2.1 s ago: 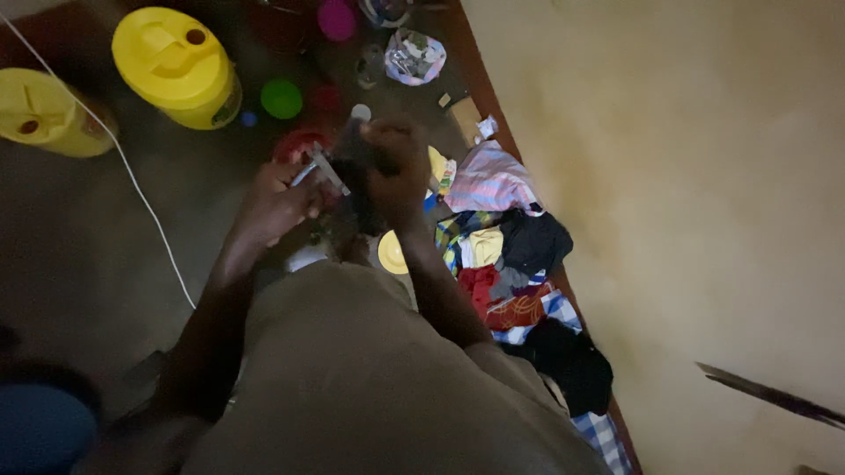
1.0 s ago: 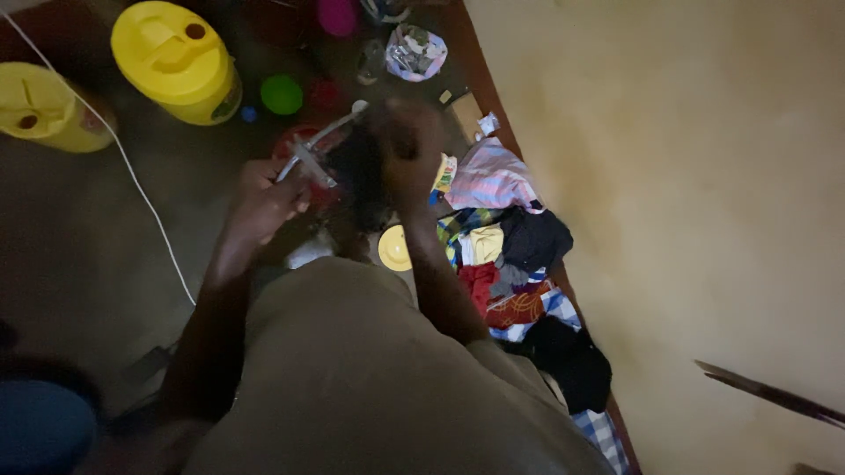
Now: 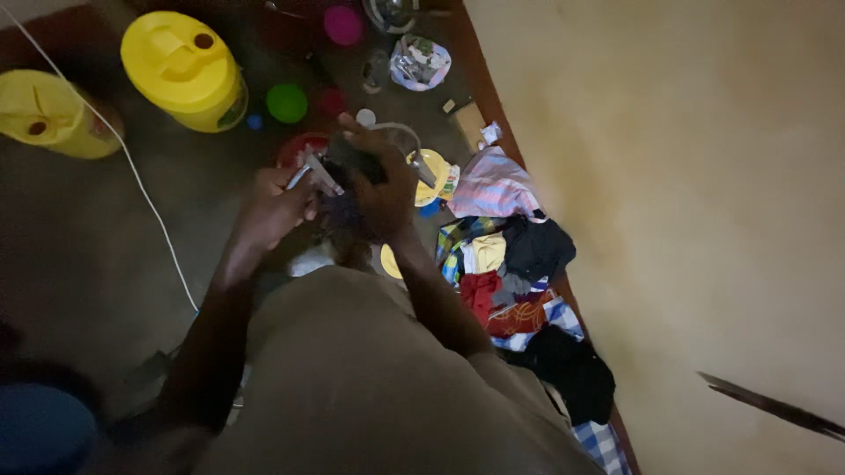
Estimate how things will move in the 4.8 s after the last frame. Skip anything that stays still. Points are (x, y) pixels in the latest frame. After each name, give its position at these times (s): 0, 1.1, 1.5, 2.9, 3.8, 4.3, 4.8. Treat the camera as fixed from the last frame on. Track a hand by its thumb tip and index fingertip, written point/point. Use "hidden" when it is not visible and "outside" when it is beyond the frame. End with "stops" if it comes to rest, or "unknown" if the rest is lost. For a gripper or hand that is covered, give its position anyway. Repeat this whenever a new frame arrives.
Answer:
metal burner ring stand: (359, 169) (346, 163) (360, 158) (362, 160) (352, 163) (338, 152) (334, 165)
dark cleaning cloth: (351, 178) (377, 173) (372, 179) (382, 182) (374, 178) (382, 170) (390, 189)
left hand: (314, 175)/(317, 197) (284, 204)/(294, 204) (311, 211)/(308, 176) (364, 192)/(348, 187) (351, 188)/(341, 189) (336, 180)/(329, 186) (326, 197)/(325, 192)
right hand: (351, 162)/(359, 137) (394, 139)/(396, 120) (377, 171)/(369, 140) (397, 132)/(407, 123) (384, 142)/(393, 129) (388, 142)/(394, 127) (408, 149)/(408, 133)

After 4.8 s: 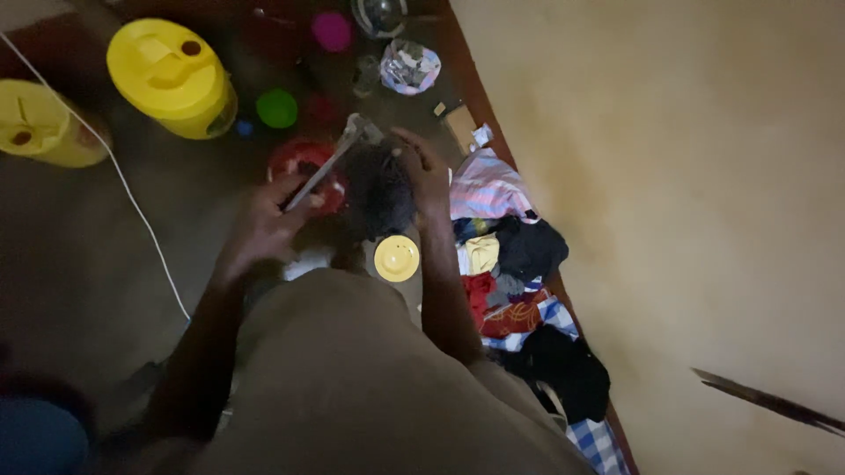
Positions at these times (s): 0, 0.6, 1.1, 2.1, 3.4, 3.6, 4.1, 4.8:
metal burner ring stand: (325, 169) (322, 129) (329, 140) (339, 147) (331, 153) (335, 155) (337, 162) (336, 167)
dark cleaning cloth: (382, 191) (352, 221) (338, 206) (357, 201) (330, 211) (335, 216) (340, 210) (373, 146)
left hand: (318, 201)/(316, 196) (291, 179)/(302, 186) (298, 194)/(304, 193) (308, 176)/(317, 193) (302, 179)/(307, 196) (304, 174)/(313, 198) (308, 181)/(314, 195) (287, 166)/(296, 173)
right hand: (398, 151)/(397, 136) (361, 194)/(359, 173) (334, 172)/(343, 151) (353, 171)/(355, 163) (323, 199)/(322, 172) (325, 202)/(331, 178) (332, 196)/(343, 178) (429, 98)/(406, 84)

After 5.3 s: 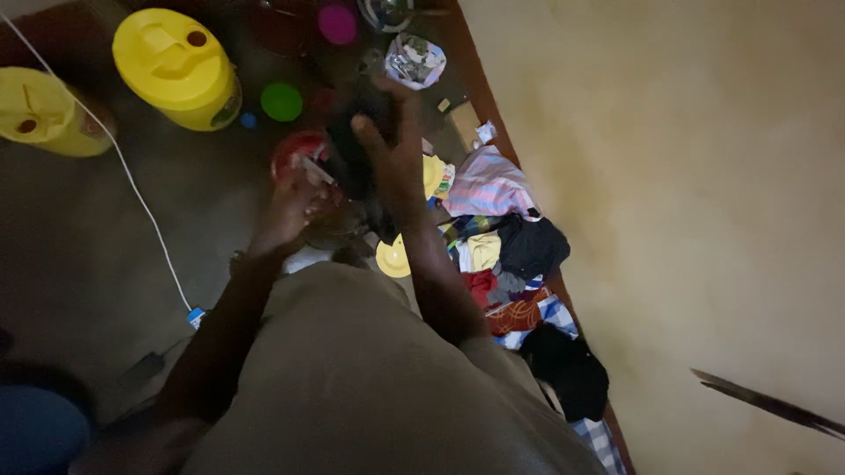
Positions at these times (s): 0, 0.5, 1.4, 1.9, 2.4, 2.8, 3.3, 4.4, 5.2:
dark cleaning cloth: (359, 139) (354, 126) (389, 138) (370, 165) (369, 168) (367, 173) (393, 163) (382, 163) (371, 193)
left hand: (307, 168)/(320, 183) (322, 180)/(320, 146) (312, 169)/(311, 178) (328, 178)/(333, 156) (352, 204)/(348, 193) (347, 220)/(341, 202) (312, 231)/(308, 168) (322, 182)/(323, 196) (341, 195)/(339, 187)
right hand: (356, 120)/(375, 88) (335, 128)/(360, 79) (418, 117)/(440, 94) (384, 122)/(395, 90) (383, 137)/(400, 121) (385, 148)/(385, 130) (412, 149)/(429, 128) (391, 139)/(424, 121) (372, 157)/(379, 143)

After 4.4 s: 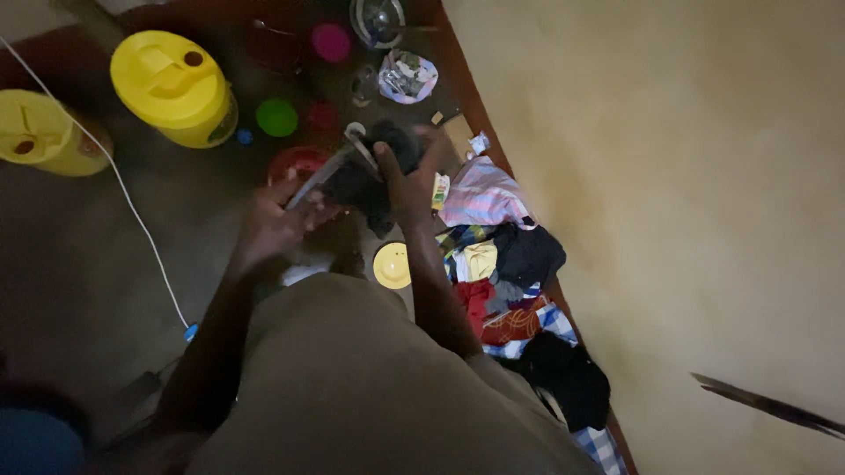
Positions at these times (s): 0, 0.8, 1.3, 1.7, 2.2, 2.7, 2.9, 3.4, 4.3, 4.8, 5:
metal burner ring stand: (335, 164) (340, 180) (325, 177) (325, 183) (324, 180) (320, 180) (316, 173) (319, 162) (311, 168) (296, 142) (311, 149)
dark cleaning cloth: (374, 172) (363, 201) (357, 198) (371, 135) (372, 162) (363, 151) (363, 171) (365, 155) (393, 161) (377, 174) (341, 152)
left hand: (315, 191)/(317, 206) (333, 203)/(332, 196) (299, 176)/(305, 193) (304, 176)/(310, 196) (296, 182)/(304, 198) (299, 184)/(304, 201) (288, 181)/(296, 187) (288, 169)/(297, 186) (279, 169)/(297, 185) (284, 149)/(292, 164) (308, 139)/(319, 140)
right hand: (381, 148)/(414, 130) (364, 166)/(370, 152) (370, 163)/(369, 153) (380, 138)/(400, 94) (391, 149)/(396, 108) (372, 162)/(368, 127) (381, 162)/(385, 133) (348, 166)/(378, 123) (404, 159)/(433, 131) (418, 172)/(421, 148) (345, 159)/(373, 119)

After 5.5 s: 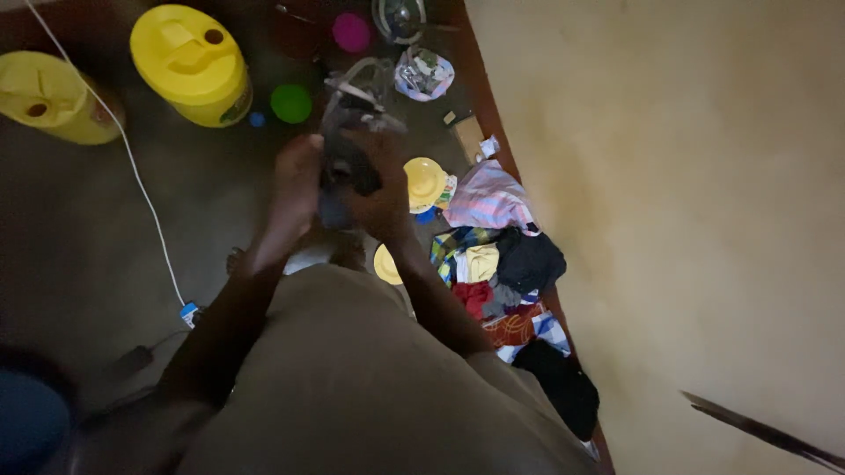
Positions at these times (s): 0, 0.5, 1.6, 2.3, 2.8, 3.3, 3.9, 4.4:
metal burner ring stand: (351, 132) (346, 148) (348, 155) (348, 158) (346, 165) (344, 175) stops
left hand: (317, 141)/(336, 146) (329, 148)/(334, 173) (337, 149)/(348, 150) (332, 147)/(348, 156) (341, 150)/(344, 144) (342, 146)/(343, 136) (338, 152)/(333, 150) (331, 153)/(329, 139)
right hand: (343, 175)/(354, 131) (349, 177)/(363, 139) (356, 155)/(373, 118) (353, 162)/(366, 123) (360, 161)/(374, 128) (356, 168)/(367, 144) (353, 172)/(366, 136) (348, 175)/(362, 145)

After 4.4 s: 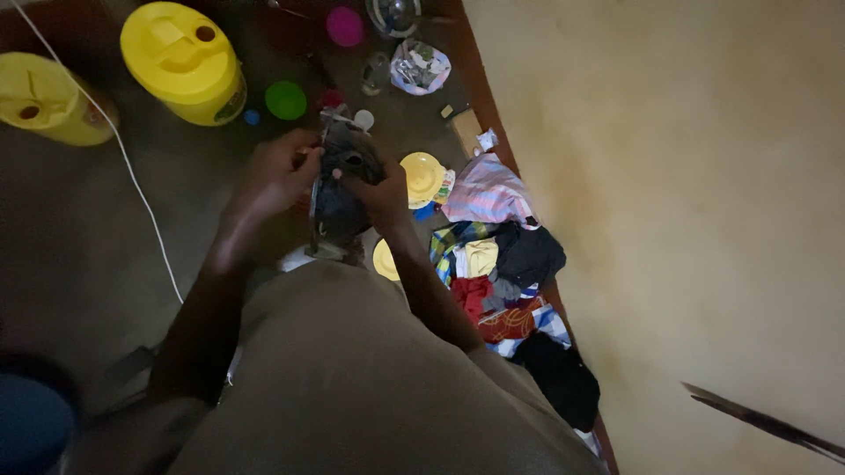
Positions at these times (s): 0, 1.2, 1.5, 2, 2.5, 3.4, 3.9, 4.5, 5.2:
metal burner ring stand: (330, 179) (331, 176) (315, 160) (319, 148) (340, 134) (325, 109) (327, 114) (330, 116) (293, 100)
dark cleaning cloth: (347, 181) (348, 178) (345, 171) (331, 169) (328, 169) (320, 184) (331, 183) (327, 185) (312, 172)
left hand: (319, 153)/(317, 140) (318, 148)/(320, 131) (317, 150)/(307, 126) (302, 142)/(310, 123) (297, 126)/(320, 122) (265, 101)/(288, 80) (277, 104)/(291, 81) (326, 132)/(318, 93) (282, 117)/(278, 86)
right hand: (338, 176)/(351, 144) (341, 172)/(358, 137) (348, 168)/(360, 135) (325, 168)/(343, 129) (322, 180)/(330, 131) (319, 226)/(297, 181) (344, 228)/(308, 202) (337, 226)/(315, 205) (313, 218)/(297, 182)

